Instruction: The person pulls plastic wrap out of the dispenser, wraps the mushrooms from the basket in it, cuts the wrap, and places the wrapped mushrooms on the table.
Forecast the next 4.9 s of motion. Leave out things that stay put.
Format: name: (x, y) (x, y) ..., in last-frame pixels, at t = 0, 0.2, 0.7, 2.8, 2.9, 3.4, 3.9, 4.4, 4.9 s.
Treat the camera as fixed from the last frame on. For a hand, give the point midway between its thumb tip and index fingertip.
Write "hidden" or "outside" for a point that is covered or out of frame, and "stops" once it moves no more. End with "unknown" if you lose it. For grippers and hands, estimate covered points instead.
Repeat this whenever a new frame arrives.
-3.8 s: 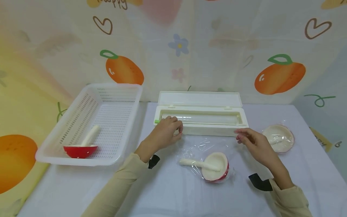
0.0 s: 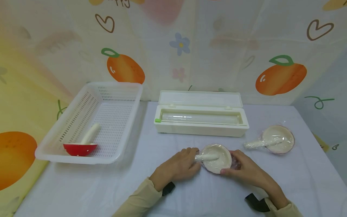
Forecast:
red and white toy mushroom: (214, 159) (214, 158) (214, 158) (289, 164) stops
clear plastic wrap sheet: (214, 159) (215, 158) (214, 158) (289, 164) stops
left hand: (195, 157) (192, 159) (193, 159) (186, 146) (182, 140) (175, 125) (171, 123) (171, 123) (170, 119)
right hand: (218, 160) (220, 156) (223, 155) (295, 150) (284, 147) (241, 134) (225, 126) (225, 125) (227, 119)

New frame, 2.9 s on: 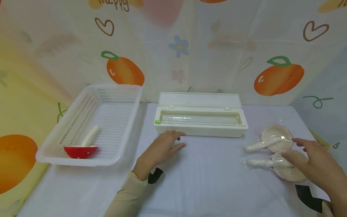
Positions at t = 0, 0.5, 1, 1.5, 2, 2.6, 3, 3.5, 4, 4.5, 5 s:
clear plastic wrap sheet: hidden hidden hidden (200, 122) (200, 119) (202, 115) (202, 114) (201, 113) (200, 115) (201, 113) (202, 113)
left hand: (182, 141) (175, 126) (170, 124) (171, 124) (170, 120) (169, 113) (169, 110) (168, 113) (167, 112) (167, 108) (167, 106)
right hand: (283, 147) (241, 135) (224, 126) (225, 126) (226, 120) (228, 115) (229, 112) (227, 114) (227, 114) (231, 112) (231, 112)

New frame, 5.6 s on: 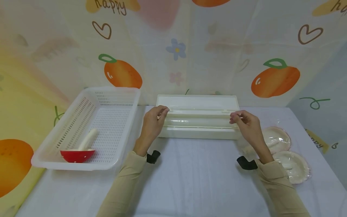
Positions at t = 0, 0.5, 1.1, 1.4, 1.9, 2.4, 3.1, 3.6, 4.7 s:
clear plastic wrap sheet: (200, 116) (201, 115) (202, 109) (201, 106) (201, 101) (201, 96) (201, 86) (201, 91) (203, 98)
left hand: (166, 111) (165, 108) (164, 102) (163, 98) (163, 89) (163, 82) (162, 70) (164, 75) (163, 91)
right hand: (227, 116) (231, 113) (235, 105) (235, 98) (237, 88) (236, 81) (238, 70) (236, 75) (239, 83)

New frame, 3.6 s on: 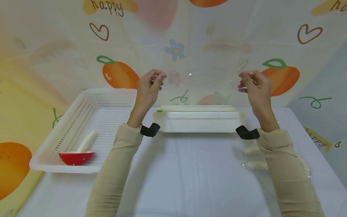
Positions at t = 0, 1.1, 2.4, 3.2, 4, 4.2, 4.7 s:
clear plastic wrap sheet: (201, 92) (202, 99) (202, 101) (201, 97) (199, 97) stops
left hand: (162, 76) (162, 92) (162, 97) (159, 91) (157, 91) (156, 94) (158, 97)
right hand: (236, 75) (238, 84) (238, 93) (240, 82) (235, 84) (234, 86) (235, 92)

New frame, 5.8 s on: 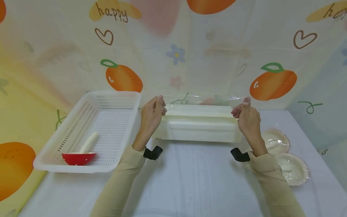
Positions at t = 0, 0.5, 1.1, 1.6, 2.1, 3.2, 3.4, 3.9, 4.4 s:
clear plastic wrap sheet: (200, 109) (200, 119) (201, 139) (199, 154) (197, 160) (196, 158) (192, 158) (191, 159) (193, 162)
left hand: (160, 102) (160, 110) (154, 137) (154, 165) (152, 175) (142, 179) (143, 168) (152, 172) (149, 171)
right hand: (237, 107) (238, 117) (248, 145) (245, 170) (242, 180) (241, 153) (227, 160) (223, 187) (230, 178)

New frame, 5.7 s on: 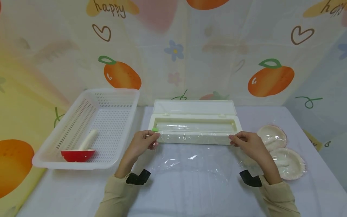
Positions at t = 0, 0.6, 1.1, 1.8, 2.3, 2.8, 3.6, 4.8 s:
clear plastic wrap sheet: (194, 156) (194, 155) (195, 156) (194, 156) (195, 155) (196, 157) (198, 164) (196, 172)
left hand: (156, 136) (156, 138) (156, 142) (158, 140) (157, 142) (155, 152) (160, 169) (148, 188)
right hand: (226, 138) (230, 139) (229, 139) (225, 138) (229, 140) (236, 149) (231, 163) (233, 185)

